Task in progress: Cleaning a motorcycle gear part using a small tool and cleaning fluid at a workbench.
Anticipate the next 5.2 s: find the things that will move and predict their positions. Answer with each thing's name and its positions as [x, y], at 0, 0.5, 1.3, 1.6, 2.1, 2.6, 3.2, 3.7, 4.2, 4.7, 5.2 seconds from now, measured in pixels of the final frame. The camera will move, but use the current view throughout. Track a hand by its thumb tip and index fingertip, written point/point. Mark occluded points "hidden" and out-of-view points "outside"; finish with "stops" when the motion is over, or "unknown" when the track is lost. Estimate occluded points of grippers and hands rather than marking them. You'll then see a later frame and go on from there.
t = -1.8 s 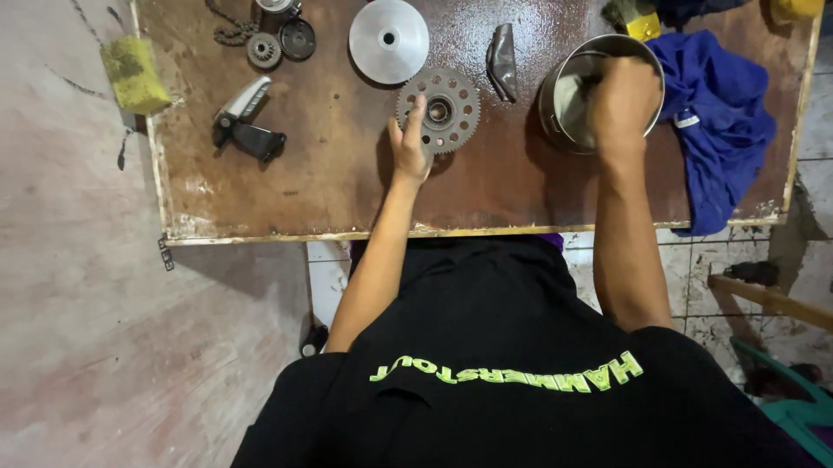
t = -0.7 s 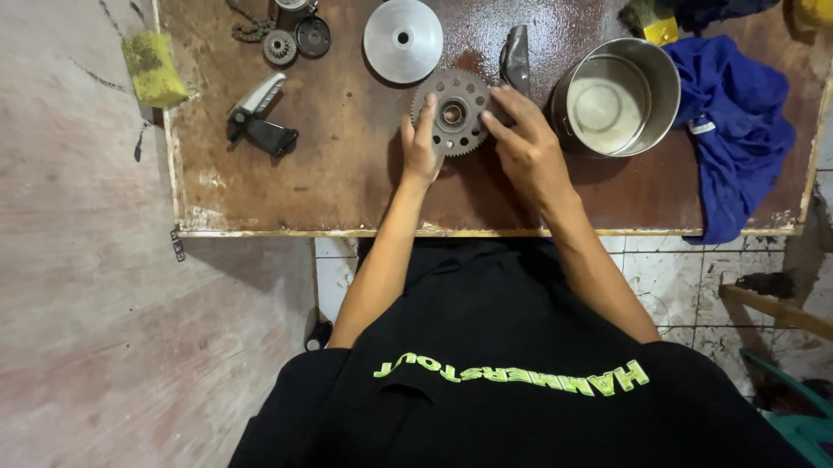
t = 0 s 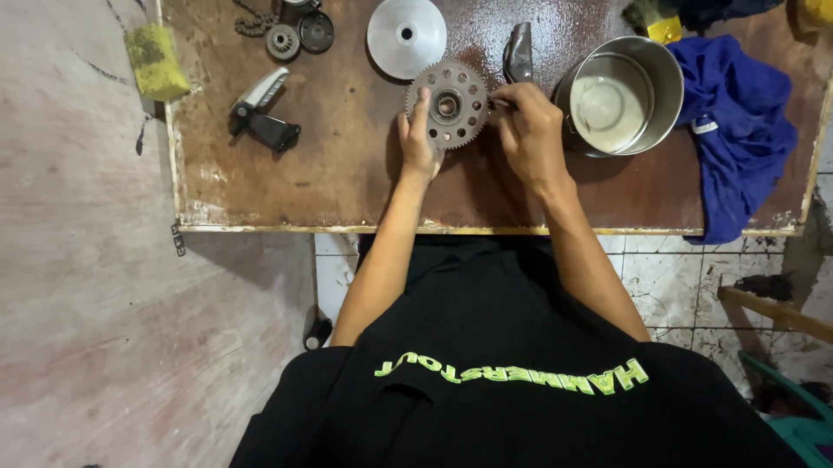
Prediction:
perforated metal gear: [448, 105] [453, 107] [459, 111] stops
small folded dark sandpaper piece: [498, 104] [504, 94] [506, 93] [503, 95] [504, 102] [507, 99] [518, 94] [507, 96] stops
left hand: [424, 93]/[437, 83] [431, 96]/[440, 84] [435, 98]/[448, 89] [432, 101]/[440, 92] [453, 125]/[430, 93] [445, 114]/[439, 93] [456, 121]/[440, 90] [433, 96]/[463, 110] [431, 99]/[460, 107] [430, 101]/[461, 119] [431, 94]/[455, 93]
right hand: [505, 109]/[501, 93] [515, 90]/[509, 79] [511, 94]/[506, 82] [503, 95]/[503, 84] [517, 104]/[512, 90] [516, 99]/[511, 91] [533, 96]/[526, 84] [519, 97]/[513, 90] [513, 101]/[506, 90] stops

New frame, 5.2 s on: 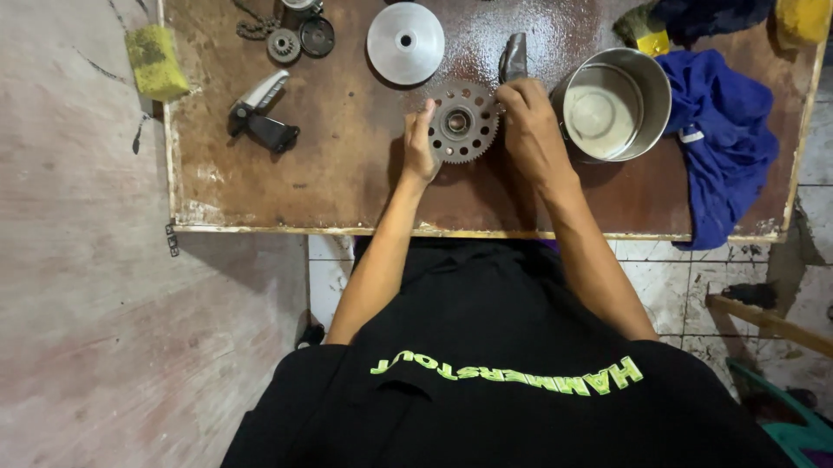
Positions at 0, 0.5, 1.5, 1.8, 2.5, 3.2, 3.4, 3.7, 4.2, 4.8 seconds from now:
left hand: [428, 102]/[452, 101] [443, 120]/[440, 102] [429, 110]/[454, 115] [427, 113]/[452, 115] [433, 124]/[446, 138] [434, 109]/[457, 113] [447, 123]/[438, 102] [446, 126]/[439, 108] [432, 114]/[446, 111] [435, 120]/[442, 110]

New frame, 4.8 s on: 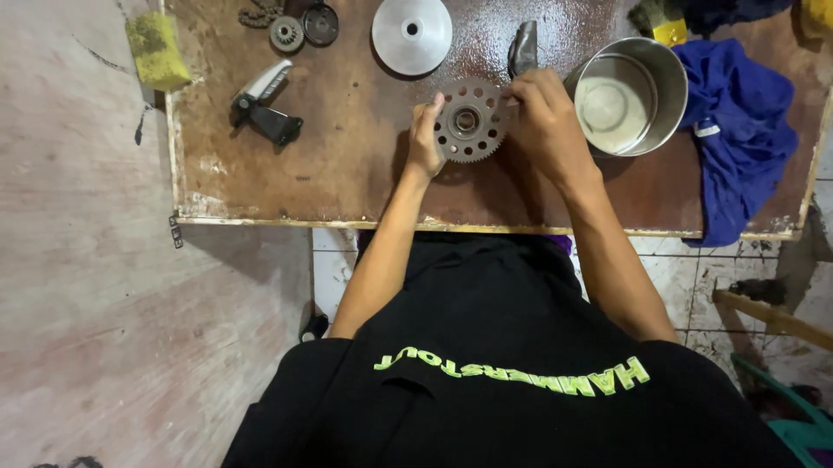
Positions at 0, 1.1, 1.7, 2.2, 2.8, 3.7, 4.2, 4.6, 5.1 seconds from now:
small folded dark sandpaper piece: [508, 100] [591, 95] [523, 90] [516, 93] [509, 100] [510, 100] [513, 102] [618, 98] [609, 73]
left hand: [441, 109]/[448, 99] [449, 122]/[444, 99] [437, 98]/[468, 112] [448, 111]/[458, 103] [439, 96]/[473, 109] [436, 98]/[469, 114] [437, 101]/[468, 117] [443, 98]/[469, 114] [448, 111]/[456, 105]
right hand: [509, 104]/[510, 89] [590, 99]/[598, 78] [543, 94]/[531, 80] [524, 97]/[516, 85] [512, 107]/[508, 90] [518, 99]/[510, 86] [532, 101]/[519, 87] [621, 88]/[629, 65] [608, 68]/[609, 54]

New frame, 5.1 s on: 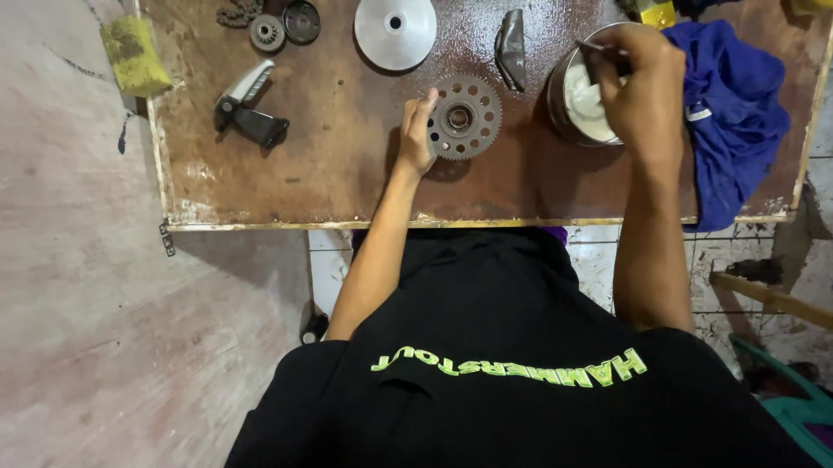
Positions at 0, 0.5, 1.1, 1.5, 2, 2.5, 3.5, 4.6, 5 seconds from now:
small folded dark sandpaper piece: [597, 60] [517, 75] [507, 84] [501, 85] [500, 89] [495, 93] [493, 99] [496, 96] [490, 88]
left hand: [437, 105]/[445, 98] [433, 93]/[460, 112] [429, 89]/[460, 109] [428, 91]/[457, 110] [427, 91]/[455, 110] [432, 103]/[444, 100] [431, 114]/[439, 101] [424, 96]/[454, 113] [421, 90]/[455, 104]
right hand: [596, 55]/[597, 41] [518, 77]/[515, 58] [511, 87]/[508, 75] [518, 95]/[509, 78] [513, 96]/[506, 81] [501, 95]/[497, 80] [491, 99]/[492, 85] [500, 102]/[494, 92] [501, 95]/[495, 83]

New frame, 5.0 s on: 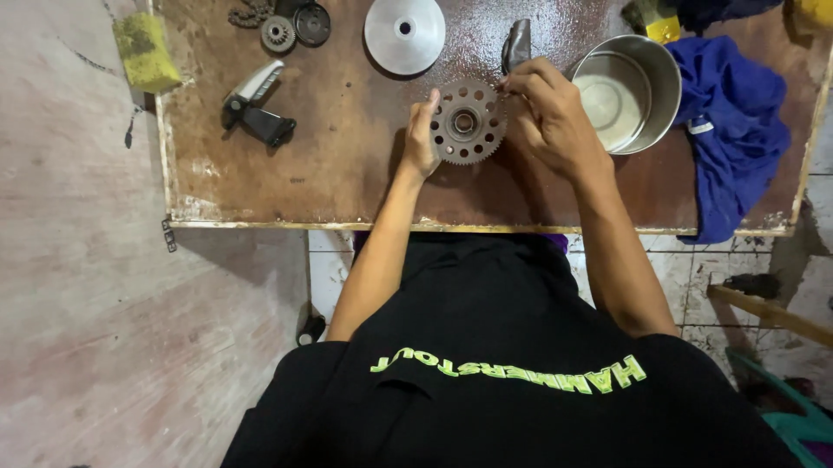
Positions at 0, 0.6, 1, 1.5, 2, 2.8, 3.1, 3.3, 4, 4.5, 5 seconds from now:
small folded dark sandpaper piece: [504, 91] [507, 95] [538, 99] [516, 101] [642, 79] [598, 57] [524, 87] [523, 92] [518, 94] [513, 92] [509, 94]
left hand: [433, 91]/[466, 106] [434, 93]/[466, 114] [448, 114]/[449, 101] [439, 94]/[469, 114] [442, 94]/[466, 115] [427, 94]/[464, 95] [425, 93]/[468, 91] [425, 94]/[466, 92] [456, 115]/[444, 93] [426, 93]/[452, 95] [429, 95]/[455, 99]
right hand: [514, 98]/[509, 86] [516, 93]/[507, 88] [549, 69]/[546, 48] [502, 103]/[514, 91] [644, 91]/[642, 67] [610, 64]/[608, 49] [535, 92]/[529, 77] [533, 95]/[525, 82] [520, 90]/[518, 80] [518, 92]/[513, 79] [514, 100]/[513, 84]

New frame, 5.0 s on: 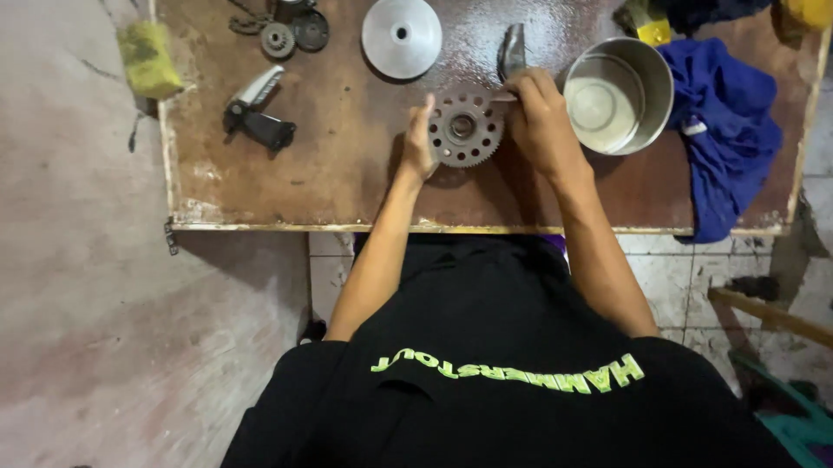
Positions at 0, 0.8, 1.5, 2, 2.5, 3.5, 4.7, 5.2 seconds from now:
small folded dark sandpaper piece: [504, 97] [515, 100] [628, 61] [629, 64] [508, 93] [579, 81] [544, 99] [508, 113]
left hand: [427, 100]/[452, 103] [432, 98]/[462, 110] [448, 119]/[447, 101] [441, 115]/[449, 105] [430, 99]/[461, 110] [421, 106]/[442, 103] [431, 109]/[446, 99] [420, 103]/[442, 100]
right hand: [509, 104]/[508, 88] [522, 101]/[516, 92] [633, 72]/[642, 51] [627, 74]/[632, 58] [499, 106]/[501, 84] [563, 78]/[562, 84] [552, 104]/[554, 97] [511, 115]/[506, 103]

